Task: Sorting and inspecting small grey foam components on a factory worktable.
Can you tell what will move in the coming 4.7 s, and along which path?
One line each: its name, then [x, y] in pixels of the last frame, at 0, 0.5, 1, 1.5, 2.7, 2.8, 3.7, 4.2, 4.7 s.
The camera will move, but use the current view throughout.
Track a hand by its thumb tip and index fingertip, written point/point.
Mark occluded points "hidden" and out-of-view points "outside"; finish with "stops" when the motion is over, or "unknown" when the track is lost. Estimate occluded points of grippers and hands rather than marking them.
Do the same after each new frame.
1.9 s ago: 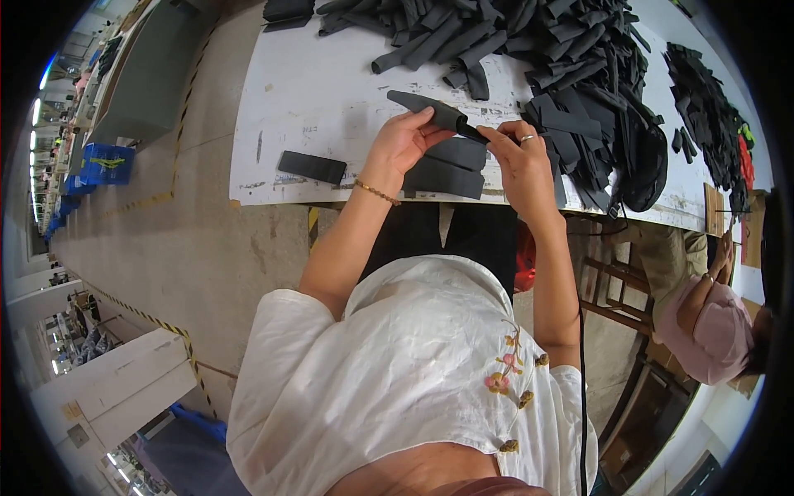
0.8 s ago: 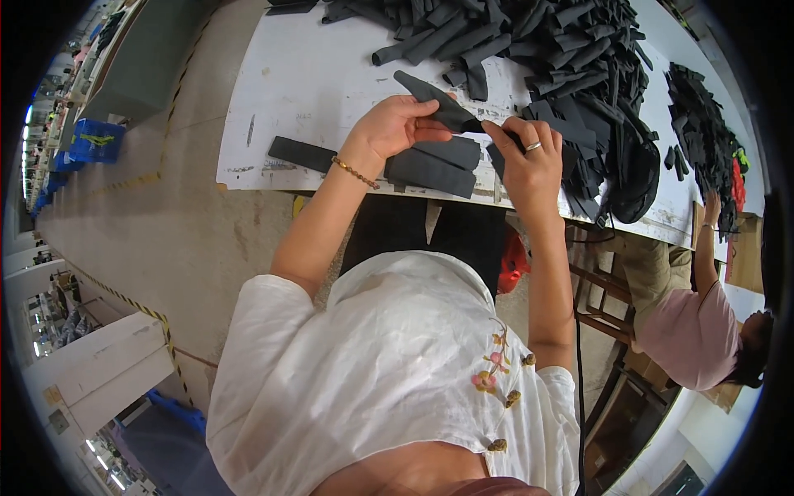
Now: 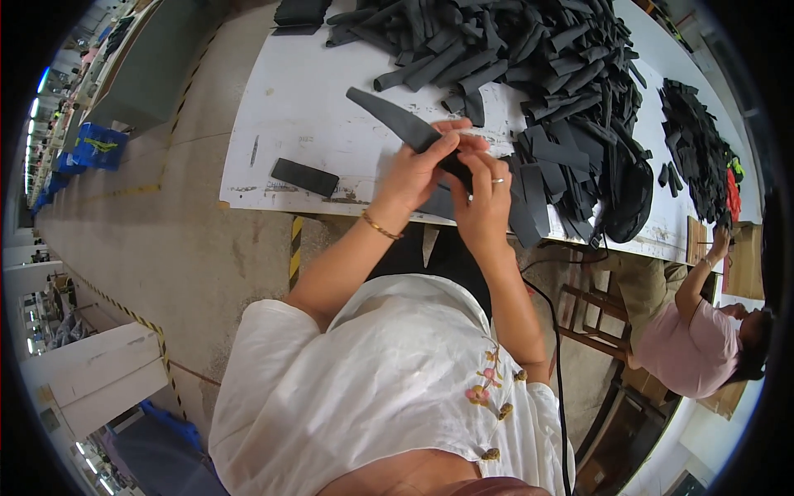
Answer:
grey fabric sleeve: [399, 120] [394, 130] [402, 137] [411, 138] [412, 150] [413, 149] [415, 148] [409, 141] [427, 150]
left hand: [451, 134]/[462, 123] [444, 135]/[456, 147] [439, 142]/[450, 150] [411, 115]/[427, 110] [420, 125]/[442, 142] [419, 128]/[440, 139] [429, 135]/[447, 131] [416, 119]/[441, 115] [385, 107]/[399, 100]
right hand: [459, 173]/[466, 154] [445, 178]/[448, 164] [451, 189]/[455, 181] [466, 179]/[468, 175] [459, 190]/[460, 187] [458, 188]/[459, 184] [461, 183]/[462, 178] [453, 164]/[458, 166] [469, 165]/[472, 163]

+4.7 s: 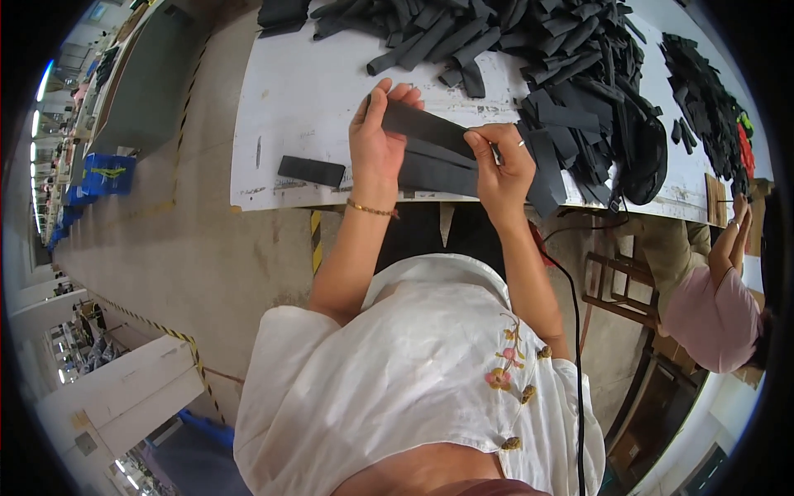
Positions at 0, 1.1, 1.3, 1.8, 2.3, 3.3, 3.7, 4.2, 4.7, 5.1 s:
grey fabric sleeve: [424, 126] [443, 178] stops
grey fabric sleeve: hidden hidden hidden [412, 60] [424, 86] [419, 82] [388, 93] [400, 104] [404, 105] [394, 102]
stiff black insert strip: hidden hidden hidden [537, 126] [546, 112] [487, 114] [451, 118] [468, 142] hidden hidden
left hand: [374, 90]/[388, 81] [445, 44]/[437, 46] [447, 35]/[440, 31] [414, 54]/[413, 58] [433, 82]/[435, 84] [439, 85]/[434, 81] [441, 85]/[437, 73] [426, 90]/[438, 94] [413, 85]/[430, 96] [405, 84]/[419, 87]
right hand: [469, 135]/[472, 133] [511, 187]/[522, 170] [508, 188]/[512, 180] [539, 134]/[547, 128] [533, 112]/[549, 109] [480, 122]/[476, 98] [448, 131]/[457, 93] [466, 161]/[477, 147] [468, 155]/[474, 150] [453, 147]/[459, 137]

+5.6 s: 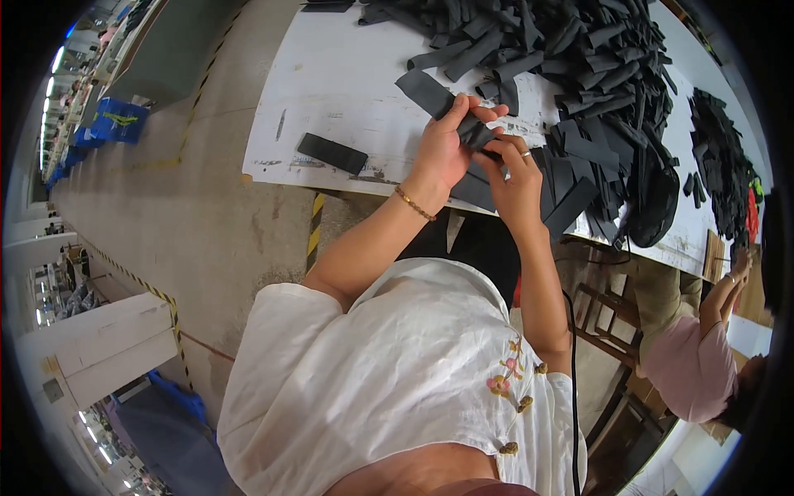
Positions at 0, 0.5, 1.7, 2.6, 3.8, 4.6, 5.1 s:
grey fabric sleeve: [447, 108] [449, 113] [442, 124] [447, 128] [460, 121] [497, 193] [488, 189]
left hand: [459, 92]/[474, 103] [467, 103]/[482, 113] [427, 85]/[444, 89] [412, 84]/[437, 81] [430, 96]/[433, 107] [486, 155]/[489, 158] [475, 131]/[480, 139]
right hand: [484, 156]/[490, 150] [487, 153]/[492, 152] [477, 166]/[482, 164] [485, 155]/[490, 160] [498, 158]/[495, 140] [508, 157]/[499, 152] [505, 160]/[500, 153]

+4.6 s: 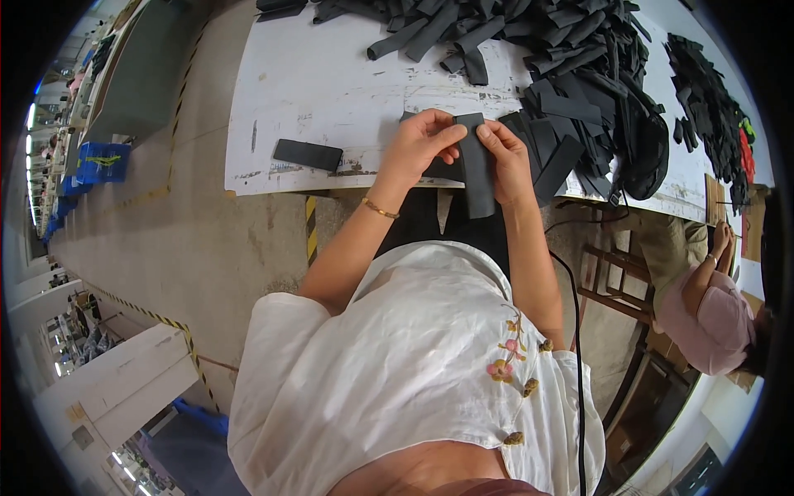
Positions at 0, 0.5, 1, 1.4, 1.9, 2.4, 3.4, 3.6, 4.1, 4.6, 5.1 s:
grey fabric sleeve: [476, 165] [465, 162] [460, 157] [469, 161] [465, 161] [466, 153] [472, 152] [474, 151] [474, 150] [437, 166] [439, 165]
left hand: [458, 128]/[462, 131] [443, 106]/[451, 113] [454, 144]/[447, 151] [460, 143]/[462, 150] [451, 110]/[456, 120] [461, 159]/[455, 161] [459, 133]/[460, 142] [460, 161]/[459, 165] [445, 164]/[450, 165] [410, 152]/[406, 145] [414, 150]/[407, 147]
right hand: [481, 126]/[473, 123] [479, 130]/[474, 124] [480, 128]/[476, 125] [483, 131]/[476, 131] [481, 129]/[474, 129] [485, 126]/[479, 125] [496, 123]/[491, 124] [498, 121]/[493, 124] [507, 133]/[506, 132] [474, 174]/[485, 177] [469, 168]/[485, 165]

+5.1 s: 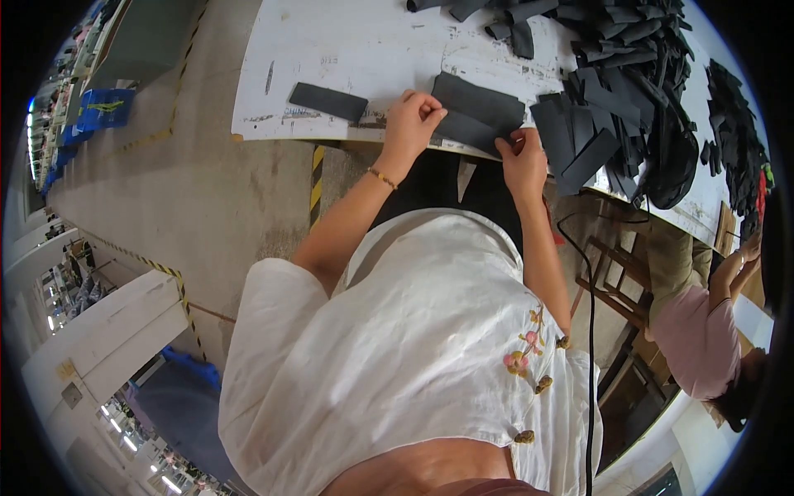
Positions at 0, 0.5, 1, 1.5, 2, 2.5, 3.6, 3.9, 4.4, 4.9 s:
grey fabric sleeve: [471, 131] [500, 134] stops
grey fabric sleeve: [466, 7] [466, 7] outside [492, 16] [501, 41] [508, 45] [452, 47] [452, 56] [461, 56] [451, 58]
stiff black insert strip: [588, 161] [596, 150] [600, 133] [526, 100] [534, 97] [547, 91] [503, 106] hidden hidden hidden
left hand: [444, 111]/[436, 107] [446, 2]/[437, 1] outside [460, 18]/[473, 28] [477, 39]/[489, 41] [490, 52]/[494, 43] [492, 65]/[508, 71] [480, 58]/[495, 61] [466, 36]/[488, 37] [469, 44]/[491, 47]
right hand: [499, 139]/[515, 139] [586, 144]/[605, 156] [591, 146]/[600, 143] [513, 120]/[528, 102] [528, 110]/[535, 96] [547, 107]/[551, 92] [490, 115]/[500, 105] [505, 123]/[512, 115] [520, 106]/[525, 101] [508, 102]/[514, 99]

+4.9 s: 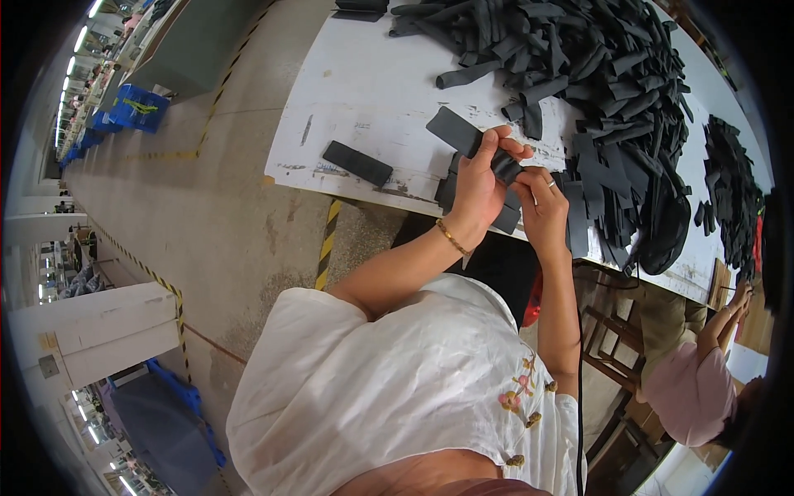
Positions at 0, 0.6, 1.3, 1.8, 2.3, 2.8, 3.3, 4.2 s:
grey fabric sleeve: [473, 144] [473, 143] [478, 142] [492, 160] [481, 204] [485, 209] stops
grey fabric sleeve: [468, 73] [468, 73] [468, 73] [468, 73] [468, 73] [468, 73] [468, 73] [484, 71]
left hand: [488, 130]/[507, 132] [487, 131]/[506, 133] [461, 108]/[491, 108] [465, 139]/[469, 145] [449, 182]/[444, 186] [484, 193]/[486, 169] [487, 189]/[491, 162] [474, 85]/[468, 74]
right hand: [516, 183]/[521, 180] [515, 183]/[520, 179] [516, 171]/[515, 174] [518, 202]/[534, 179] [513, 215]/[516, 210] [507, 214]/[521, 209] [485, 177]/[500, 156] [540, 224]/[554, 213]

